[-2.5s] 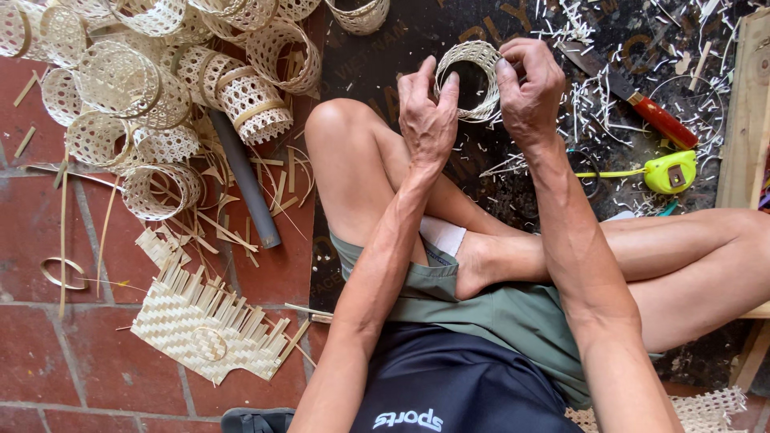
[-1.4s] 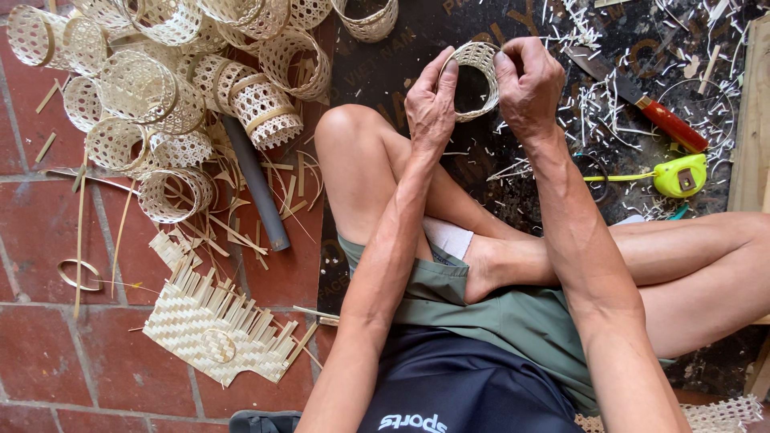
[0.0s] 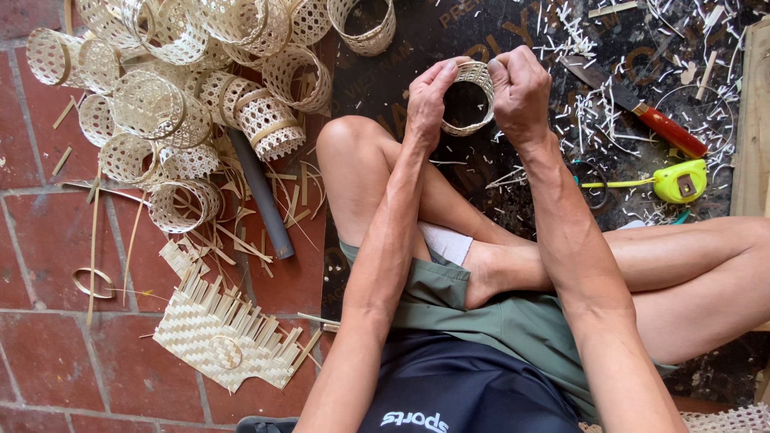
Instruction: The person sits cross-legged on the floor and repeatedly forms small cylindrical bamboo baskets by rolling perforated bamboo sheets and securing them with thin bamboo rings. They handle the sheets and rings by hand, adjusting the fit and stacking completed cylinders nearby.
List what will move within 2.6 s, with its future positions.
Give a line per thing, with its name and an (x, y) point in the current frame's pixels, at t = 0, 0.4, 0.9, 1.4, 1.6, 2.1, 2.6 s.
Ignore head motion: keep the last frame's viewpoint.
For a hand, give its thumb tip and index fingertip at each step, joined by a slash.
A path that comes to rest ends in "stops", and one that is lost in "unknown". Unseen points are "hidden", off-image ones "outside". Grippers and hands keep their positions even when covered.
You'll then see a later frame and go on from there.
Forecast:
woven bamboo cylinder: (466, 97) (467, 100) (468, 98) (492, 145) (509, 175) (498, 181) (496, 157)
left hand: (454, 60)/(470, 55) (468, 54)/(482, 57) (420, 105)/(427, 74) (465, 206)/(465, 99) (483, 222)/(496, 122) (475, 234)/(477, 128) (481, 204)/(483, 113)
right hand: (490, 59)/(498, 72) (495, 61)/(499, 73) (516, 109)/(517, 82) (525, 125)/(521, 92) (552, 148)/(544, 105) (523, 236)/(555, 125) (516, 211)/(551, 103)

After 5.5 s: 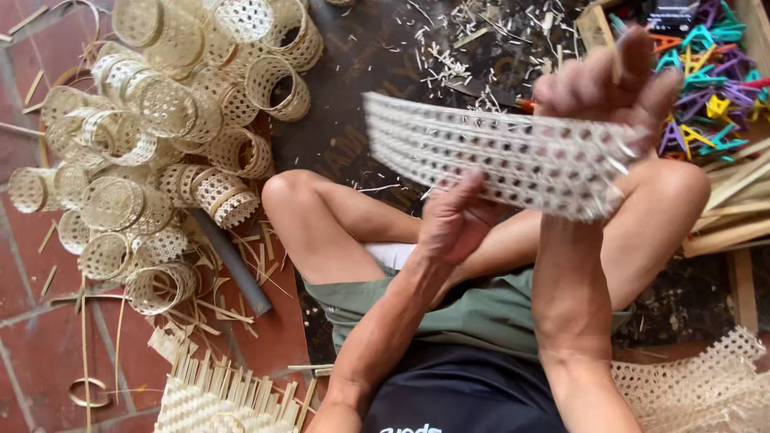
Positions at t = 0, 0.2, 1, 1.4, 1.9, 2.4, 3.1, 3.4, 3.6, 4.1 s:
perforated bamboo sheet strip: (496, 156) (358, 131) (316, 147) (317, 160) (328, 150) (340, 150) (353, 165) (366, 162) (375, 146) (446, 175)
large dark metal scissors: (470, 184) (470, 184) (476, 124) (472, 129) (447, 162) (455, 168) (461, 167) (472, 148) hidden hidden
left hand: (472, 169)/(485, 143) (385, 155)/(384, 128) (350, 153)/(342, 135) (382, 160)/(386, 141) (394, 152)/(398, 134) (400, 154)/(408, 141) (415, 174)/(421, 158) (418, 174)/(423, 160) (431, 171)/(433, 159) (409, 175)/(433, 154)
right hand: (658, 81)/(613, 58) (483, 155)/(490, 130) (459, 161)/(457, 134) (446, 161)/(455, 133) (460, 207)/(436, 175) (444, 208)/(441, 190) (450, 197)/(444, 188) (469, 171)/(469, 160) (477, 169)/(491, 142) (502, 218)/(478, 199)

